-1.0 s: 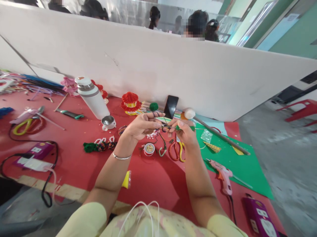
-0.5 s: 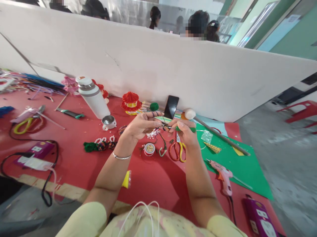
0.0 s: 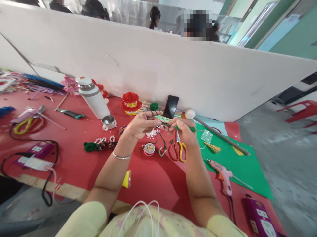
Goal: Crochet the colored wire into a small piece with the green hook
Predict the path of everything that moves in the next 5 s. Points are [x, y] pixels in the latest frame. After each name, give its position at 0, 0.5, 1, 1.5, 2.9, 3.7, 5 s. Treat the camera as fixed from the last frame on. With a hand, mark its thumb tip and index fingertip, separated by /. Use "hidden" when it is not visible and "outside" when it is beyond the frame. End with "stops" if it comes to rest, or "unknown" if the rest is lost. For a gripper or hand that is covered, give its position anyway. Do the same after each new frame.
green crochet hook: [182, 128] [182, 127] [181, 129] [178, 135] [181, 132] [183, 130] [184, 130]
left hand: [163, 124]/[163, 114] [163, 122]/[161, 113] [163, 121]/[160, 111] [161, 119]/[158, 110] [162, 117]/[159, 108] [161, 117]/[159, 109] [162, 121]/[161, 109]
right hand: [176, 121]/[171, 128] [175, 120]/[170, 128] [175, 120]/[167, 130] [171, 124]/[164, 129] [177, 120]/[166, 126] [177, 120]/[168, 127] [178, 121]/[169, 127]

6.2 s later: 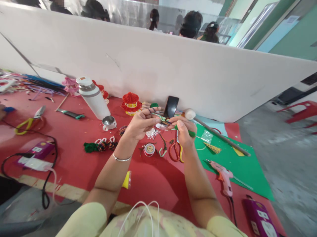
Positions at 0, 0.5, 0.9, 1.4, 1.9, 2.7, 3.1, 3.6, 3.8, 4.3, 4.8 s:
green crochet hook: [184, 130] [185, 129] [185, 129] [186, 129] [187, 130] [186, 130] [186, 130] [186, 131] [186, 131] [183, 133] [179, 136]
left hand: [163, 121]/[161, 110] [165, 123]/[163, 110] [165, 123]/[163, 110] [165, 123]/[164, 112] [165, 125]/[164, 113] [165, 123]/[162, 109] [165, 122]/[161, 107] [164, 122]/[160, 108] [164, 122]/[160, 109] [163, 120]/[158, 106] [162, 118]/[157, 105]
right hand: [178, 121]/[169, 128] [179, 120]/[170, 127] [178, 119]/[169, 126] [178, 121]/[170, 128] [177, 123]/[171, 131] [177, 121]/[170, 129] [178, 120]/[169, 129] [178, 120]/[168, 129] [178, 120]/[169, 129] [175, 122]/[168, 130] [172, 124]/[164, 128]

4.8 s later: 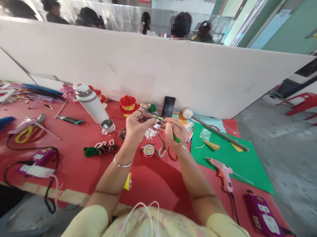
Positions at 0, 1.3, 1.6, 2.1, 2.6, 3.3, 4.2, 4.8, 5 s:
green crochet hook: [174, 136] [176, 131] [176, 130] [175, 131] [177, 127] [177, 127] [178, 126] stops
left hand: [157, 119]/[152, 107] [158, 119]/[152, 107] [157, 119]/[151, 102] [156, 118]/[147, 100] [156, 120]/[152, 106] [157, 115]/[154, 106] [159, 123]/[157, 109] [158, 124]/[158, 111] [158, 124]/[159, 111]
right hand: [167, 124]/[160, 129] [169, 120]/[161, 126] [168, 119]/[161, 126] [166, 121]/[160, 128] [169, 118]/[161, 122] [169, 118]/[161, 122] [172, 117]/[164, 124] [172, 118]/[166, 125] [171, 119]/[165, 128]

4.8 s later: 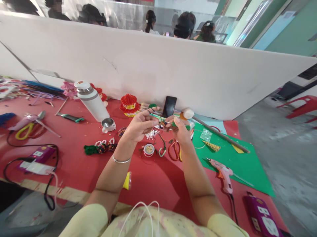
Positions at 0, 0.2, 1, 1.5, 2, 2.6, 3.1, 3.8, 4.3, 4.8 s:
green crochet hook: [181, 126] [181, 127] [183, 128] [182, 129] [180, 132] [174, 135] [169, 136] [173, 134] [177, 131] [173, 133]
crocheted colored wire piece: [162, 125] [162, 126] [163, 125] [163, 124] [163, 123] [161, 122] [161, 120] [156, 122] stops
left hand: [160, 123]/[160, 110] [159, 124]/[160, 110] [159, 124]/[160, 110] [159, 124]/[160, 109] [159, 123]/[158, 114] [159, 120]/[155, 105] [160, 119]/[155, 102] [156, 120]/[153, 109] stops
right hand: [174, 118]/[167, 125] [173, 119]/[166, 128] [173, 120]/[166, 125] [172, 120]/[167, 129] [171, 122]/[165, 130] [165, 125]/[161, 127] [160, 128]/[159, 123] [160, 129]/[158, 124] [165, 127]/[159, 127] [163, 128]/[157, 127]

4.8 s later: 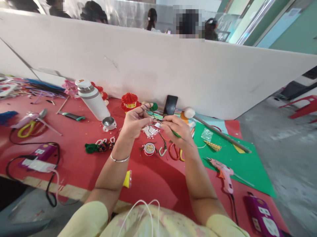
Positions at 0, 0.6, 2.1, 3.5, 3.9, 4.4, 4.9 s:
green crochet hook: [174, 132] [172, 134] [182, 129] [175, 131] [179, 126] stops
crocheted colored wire piece: [157, 121] [156, 121] [158, 122] [160, 122] [161, 125] stops
left hand: [155, 120]/[153, 107] [154, 118]/[152, 106] [153, 116]/[150, 111] [158, 112]/[150, 100] [161, 118]/[157, 103] [160, 121]/[157, 105] [161, 120]/[158, 107]
right hand: [164, 127]/[158, 126] [160, 128]/[156, 126] [171, 120]/[163, 128] [165, 121]/[162, 127] [175, 117]/[165, 123] [175, 117]/[165, 121] [173, 118]/[166, 124]

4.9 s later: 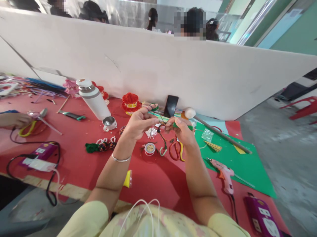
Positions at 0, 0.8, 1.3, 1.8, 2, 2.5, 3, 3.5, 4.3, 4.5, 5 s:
green crochet hook: [182, 127] [182, 128] [182, 128] [181, 130] [182, 130] [182, 130] [182, 130] [180, 131] [169, 132] [174, 132] [183, 129]
left hand: [162, 120]/[159, 107] [161, 119]/[157, 106] [160, 118]/[155, 105] [160, 118]/[155, 107] [159, 118]/[155, 108] [159, 118]/[154, 110] [159, 118]/[154, 112] [160, 118]/[155, 107] [161, 116]/[154, 102] [160, 118]/[156, 105] [159, 121]/[158, 108]
right hand: [174, 118]/[167, 124] [172, 119]/[165, 125] [172, 119]/[165, 125] [171, 120]/[166, 130] [172, 120]/[166, 128] [171, 120]/[165, 127] [172, 120]/[165, 126] [171, 120]/[165, 128] [161, 127]/[160, 121] [162, 131]/[161, 123] [172, 124]/[165, 127]

